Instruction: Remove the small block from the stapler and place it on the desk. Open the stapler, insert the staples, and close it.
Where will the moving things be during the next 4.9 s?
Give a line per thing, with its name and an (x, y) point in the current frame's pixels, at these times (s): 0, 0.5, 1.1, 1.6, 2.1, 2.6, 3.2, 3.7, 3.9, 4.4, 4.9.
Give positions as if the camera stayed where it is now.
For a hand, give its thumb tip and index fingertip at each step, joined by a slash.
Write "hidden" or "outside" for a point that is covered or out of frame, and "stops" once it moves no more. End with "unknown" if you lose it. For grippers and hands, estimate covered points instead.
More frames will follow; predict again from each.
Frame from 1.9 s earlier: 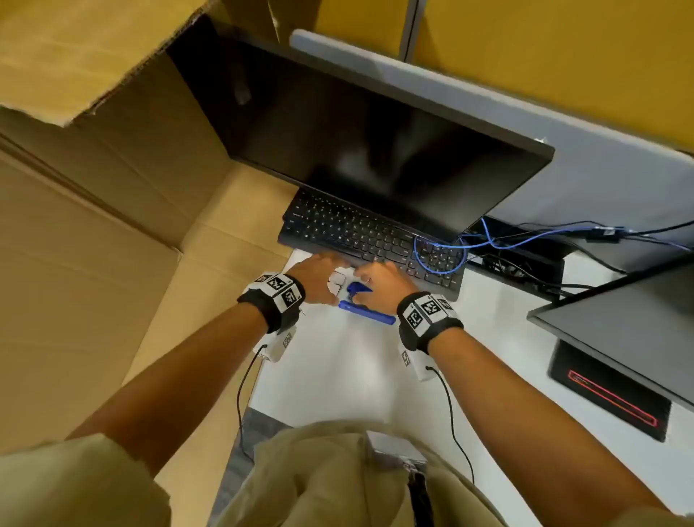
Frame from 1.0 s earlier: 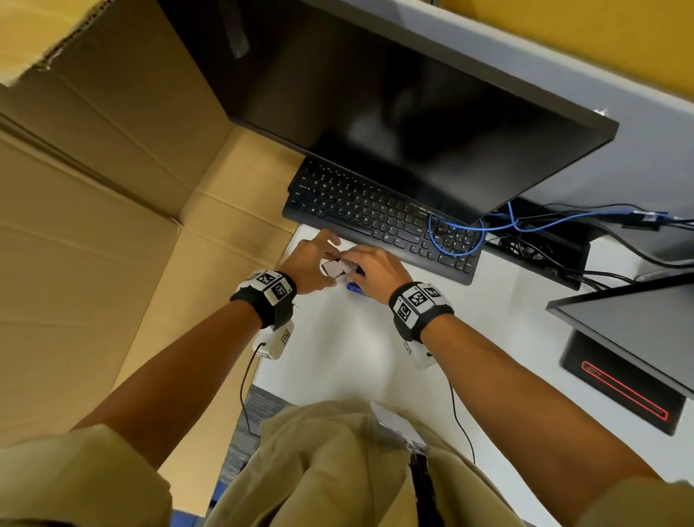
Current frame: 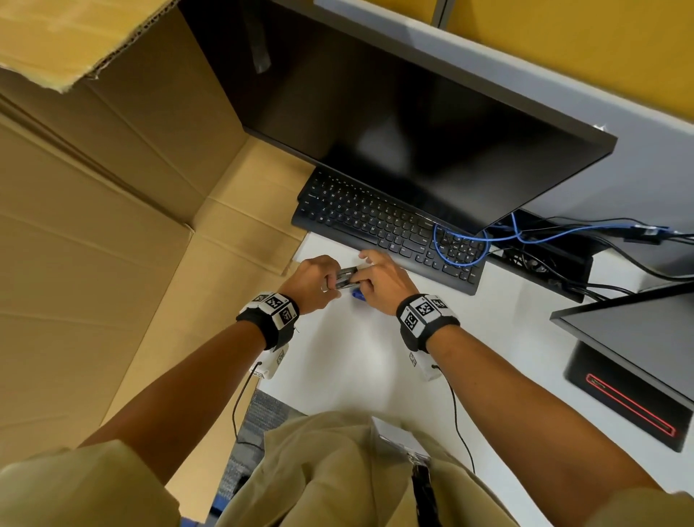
blue and gray stapler: (359, 291) (359, 291) (359, 291) (359, 291) (381, 287) (406, 319) (410, 339) (439, 358) (457, 365) (474, 377) (494, 394)
strip of metal staples: hidden hidden (363, 251) (398, 271) hidden hidden hidden hidden hidden hidden hidden
left hand: (337, 297)/(329, 289) (337, 294)/(330, 289) (352, 293)/(338, 265) (352, 290)/(364, 269) (359, 280)/(346, 268) (379, 325)/(383, 311) (386, 328)/(380, 320) (386, 328)/(381, 321) (386, 328)/(381, 323) (397, 332)/(389, 328) (408, 339)/(409, 325)
right hand: (366, 282)/(352, 282) (349, 276)/(349, 278) (369, 264)/(364, 260) (396, 276)/(388, 272) (369, 296)/(389, 276) (381, 327)/(402, 298) (393, 332)/(401, 321) (425, 343)/(435, 334) (442, 349)/(452, 340) (462, 359)/(470, 348) (418, 337)/(410, 340)

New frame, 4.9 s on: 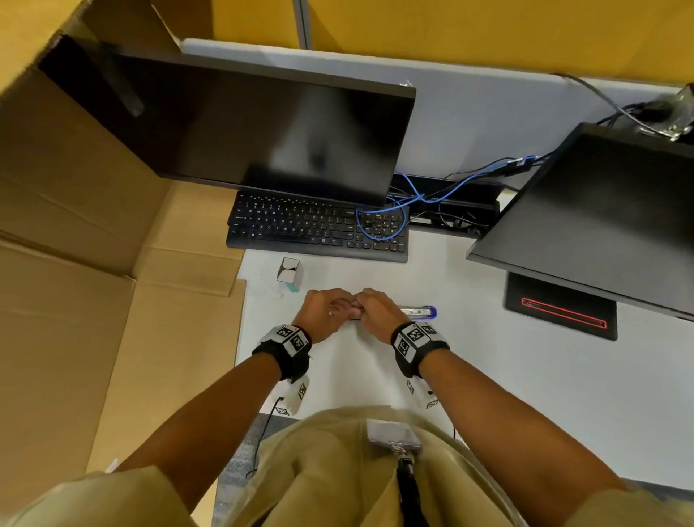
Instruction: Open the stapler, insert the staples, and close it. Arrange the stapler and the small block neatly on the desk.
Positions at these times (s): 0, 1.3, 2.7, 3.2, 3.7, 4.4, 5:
blue and gray stapler: (390, 312) (370, 311) (370, 310) (358, 305) (345, 308) (351, 300) (350, 279)
left hand: (352, 314)/(352, 302) (343, 306)/(341, 310) (336, 312)/(343, 309) (338, 314)/(339, 284) (339, 328)/(334, 283) (301, 284)/(295, 259) (304, 278)/(300, 254)
right hand: (362, 310)/(358, 315) (359, 308)/(358, 305) (409, 311)/(409, 305) (374, 309)/(375, 297) (358, 310)/(352, 300) (369, 307)/(365, 294) (367, 287)/(365, 274)

